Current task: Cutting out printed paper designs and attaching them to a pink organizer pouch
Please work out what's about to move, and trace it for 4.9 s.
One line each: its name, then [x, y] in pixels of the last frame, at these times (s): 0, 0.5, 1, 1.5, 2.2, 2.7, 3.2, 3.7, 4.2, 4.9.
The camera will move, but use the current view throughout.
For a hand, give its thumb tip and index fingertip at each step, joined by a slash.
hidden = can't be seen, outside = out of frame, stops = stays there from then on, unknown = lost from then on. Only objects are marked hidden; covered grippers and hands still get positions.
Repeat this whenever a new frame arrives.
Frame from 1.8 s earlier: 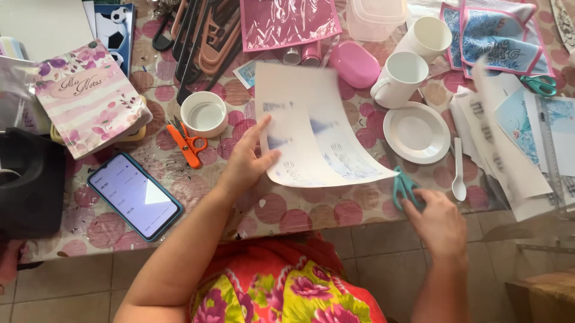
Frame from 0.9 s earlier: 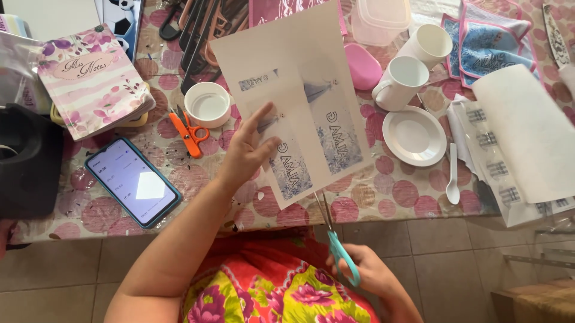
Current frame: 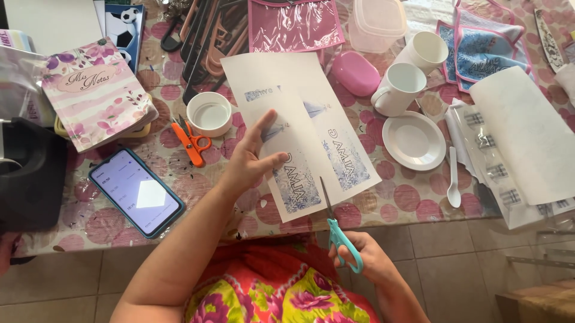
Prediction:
teal-handled scissors: [332, 223] [335, 222] [335, 213] [341, 196] [332, 188] [331, 180] [331, 181] [355, 259] [396, 173] [351, 173]
printed paper sheet: [299, 135] [307, 139] [315, 141] [315, 141] [321, 140] [330, 146] [328, 151] [311, 156] [307, 151] [310, 163]
left hand: [286, 158]/[273, 113] [293, 165]/[283, 118] [302, 178]/[298, 129] [302, 180]/[299, 131] [302, 180]/[301, 134] [305, 188]/[307, 141] [304, 189]/[309, 142] [286, 162]/[286, 123] [285, 167]/[286, 125] [287, 171]/[292, 128]
right hand: [340, 248]/[332, 255] [336, 245]/[334, 254] [333, 233]/[331, 245] [344, 215]/[343, 199] [328, 210]/[330, 184] [328, 202]/[326, 178] [324, 200]/[318, 182] [369, 288]/[378, 294] [417, 198]/[413, 199] [368, 190]/[372, 197]

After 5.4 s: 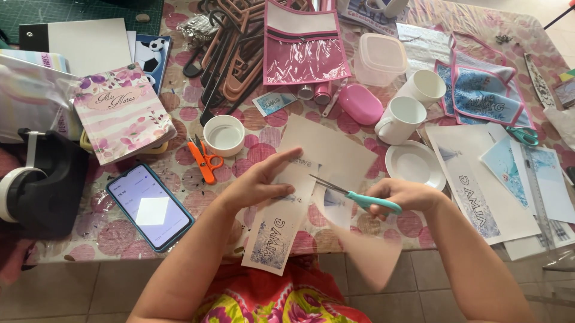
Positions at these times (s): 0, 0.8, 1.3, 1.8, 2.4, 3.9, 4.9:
teal-handled scissors: [352, 195] [329, 193] [324, 193] [379, 178] [470, 211] [410, 224] [349, 205]
printed paper sheet: [319, 184] [319, 191] [318, 198] [328, 183] [332, 186] [419, 194] [400, 177]
printed paper strip with name and princess: hidden hidden hidden [284, 226] [279, 215] [333, 193] [286, 195]
white mug with handle: [401, 119] [401, 119] [401, 119] [401, 119] [401, 119] [401, 119] [376, 119]
small white plate: [415, 166] [415, 166] [415, 166] [415, 166] [442, 186] [416, 205] [416, 205]
left hand: [296, 192]/[303, 151] [298, 201]/[308, 160] [290, 194]/[302, 161] [285, 185]/[285, 148] [287, 180]/[279, 150] [308, 189]/[326, 152] [312, 180]/[320, 160]
right hand: [366, 213]/[371, 219] [344, 217]/[352, 217] [333, 214]/[342, 215] [380, 197]/[380, 172] [456, 201]/[473, 199] [405, 245]/[422, 215] [371, 131]/[381, 127]

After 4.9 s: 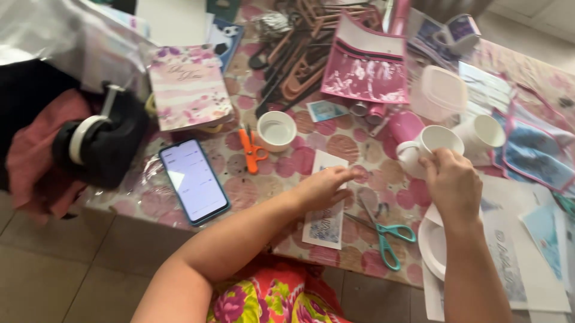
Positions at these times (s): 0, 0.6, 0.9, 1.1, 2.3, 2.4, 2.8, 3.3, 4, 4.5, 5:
teal-handled scissors: [380, 230] [380, 230] [380, 230] [380, 230] [380, 230] [380, 230] [382, 232] [390, 239] [364, 252] stops
printed paper strip with name and princess: [325, 201] [326, 204] [326, 204] [326, 204] [331, 200] [332, 200] [333, 204] [368, 168] [360, 155] [363, 157] [365, 158]
white mug with handle: [431, 151] [353, 151] [356, 154] [358, 153] [411, 135] stops
left hand: [351, 192]/[365, 175] [341, 156]/[340, 134] [341, 159]/[344, 132] [338, 163]/[345, 132] [338, 198]/[337, 160] [336, 206]/[340, 166] [335, 204]/[357, 181] [354, 186]/[368, 154] [354, 189]/[360, 144] [355, 192]/[363, 148] [357, 194]/[364, 148]
right hand: [424, 160]/[435, 159] [360, 155]/[363, 156] [362, 156]/[365, 159] [365, 157]/[367, 159] [401, 192]/[407, 182] [387, 229]/[399, 217] [390, 252]/[396, 242] [391, 262]/[393, 251] [355, 281]/[341, 277] stops

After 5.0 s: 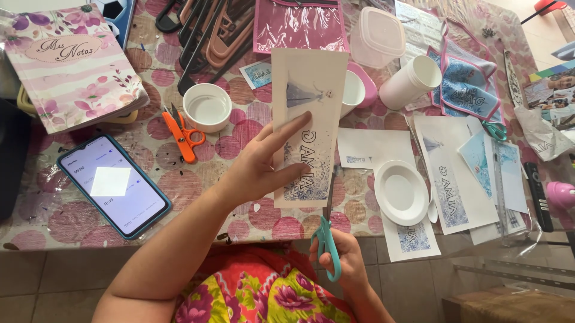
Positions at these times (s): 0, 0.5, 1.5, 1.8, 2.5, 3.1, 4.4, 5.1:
teal-handled scissors: [325, 223] [324, 221] [333, 216] [335, 219] [333, 213] [343, 207] [340, 204] [346, 199]
printed paper strip with name and princess: [306, 129] [306, 129] [322, 153] [320, 149] [318, 147] [324, 160] [320, 185] [325, 192]
left hand: [306, 169]/[305, 117] [305, 169]/[305, 117] [313, 184]/[320, 134] [313, 185]/[317, 134] [311, 184]/[316, 133] [315, 195]/[323, 146] [315, 186]/[323, 142] [319, 199]/[332, 156]
right hand: [323, 256]/[312, 250] [318, 253]/[312, 252] [316, 230]/[318, 237] [314, 231]/[317, 239] [310, 230]/[316, 239] [314, 226]/[312, 224] [310, 218]/[307, 212] [316, 209]/[316, 206]

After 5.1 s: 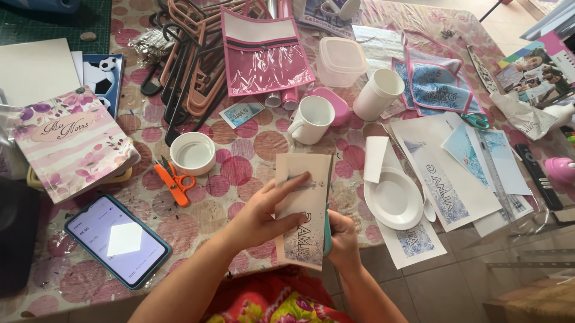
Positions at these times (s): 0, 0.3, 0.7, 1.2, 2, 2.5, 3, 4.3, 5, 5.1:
teal-handled scissors: [327, 214] [328, 206] [367, 159] [380, 175] [376, 188] [332, 213] [323, 214] [326, 215] [326, 213] [327, 211]
printed paper strip with name and princess: [302, 211] [300, 213] [299, 232] [350, 200] [269, 177] [253, 174] [272, 176] [264, 179] [272, 177] [273, 179]
left hand: [302, 218]/[306, 177] [302, 217]/[306, 176] [305, 235]/[314, 179] [310, 231]/[294, 157] [275, 172]/[277, 194] [276, 171]/[277, 190] [283, 183]/[277, 193] [286, 182]/[284, 196] [288, 184]/[278, 175] [289, 186]/[281, 199]
right hand: [307, 228]/[307, 226] [307, 225]/[308, 221] [325, 184]/[344, 150] [334, 170]/[362, 155] [326, 177]/[363, 166] [323, 236]/[314, 228] [316, 238]/[309, 239] [321, 238]/[312, 239] [313, 236]/[314, 240] [314, 234]/[315, 239]

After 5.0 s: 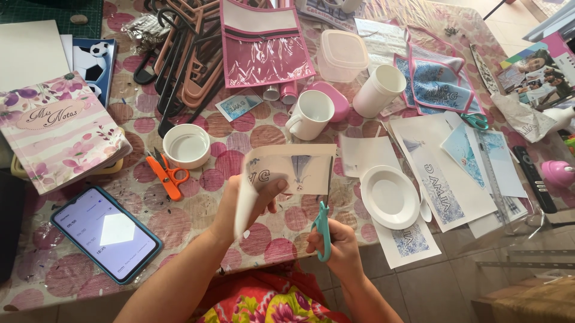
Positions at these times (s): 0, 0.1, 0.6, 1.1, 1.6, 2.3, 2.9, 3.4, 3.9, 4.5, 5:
teal-handled scissors: [323, 212] [325, 210] [329, 208] [360, 196] [351, 194] [308, 232] [306, 228] [307, 228] [306, 226] [310, 224] [316, 215]
printed paper strip with name and princess: [270, 175] [270, 177] [266, 180] [298, 173] [304, 155] [268, 132] [281, 141] [281, 141] [282, 142] [290, 151] [297, 163]
left hand: [285, 183]/[275, 173] [287, 184]/[278, 198] [274, 176]/[278, 194] [291, 190]/[286, 177] [289, 191]/[300, 165] [271, 176]/[265, 138] [283, 188]/[279, 146] [284, 190]/[279, 147] [284, 190]/[278, 146] [290, 198]/[287, 155] [295, 204]/[297, 163]
right hand: [309, 235]/[310, 240] [310, 233]/[311, 238] [315, 224]/[314, 230] [314, 208]/[330, 187] [312, 212]/[321, 191] [303, 259]/[297, 261] [301, 255]/[295, 258] [301, 255]/[295, 258] [294, 251]/[297, 261] [296, 245]/[299, 256] [301, 235]/[300, 243]

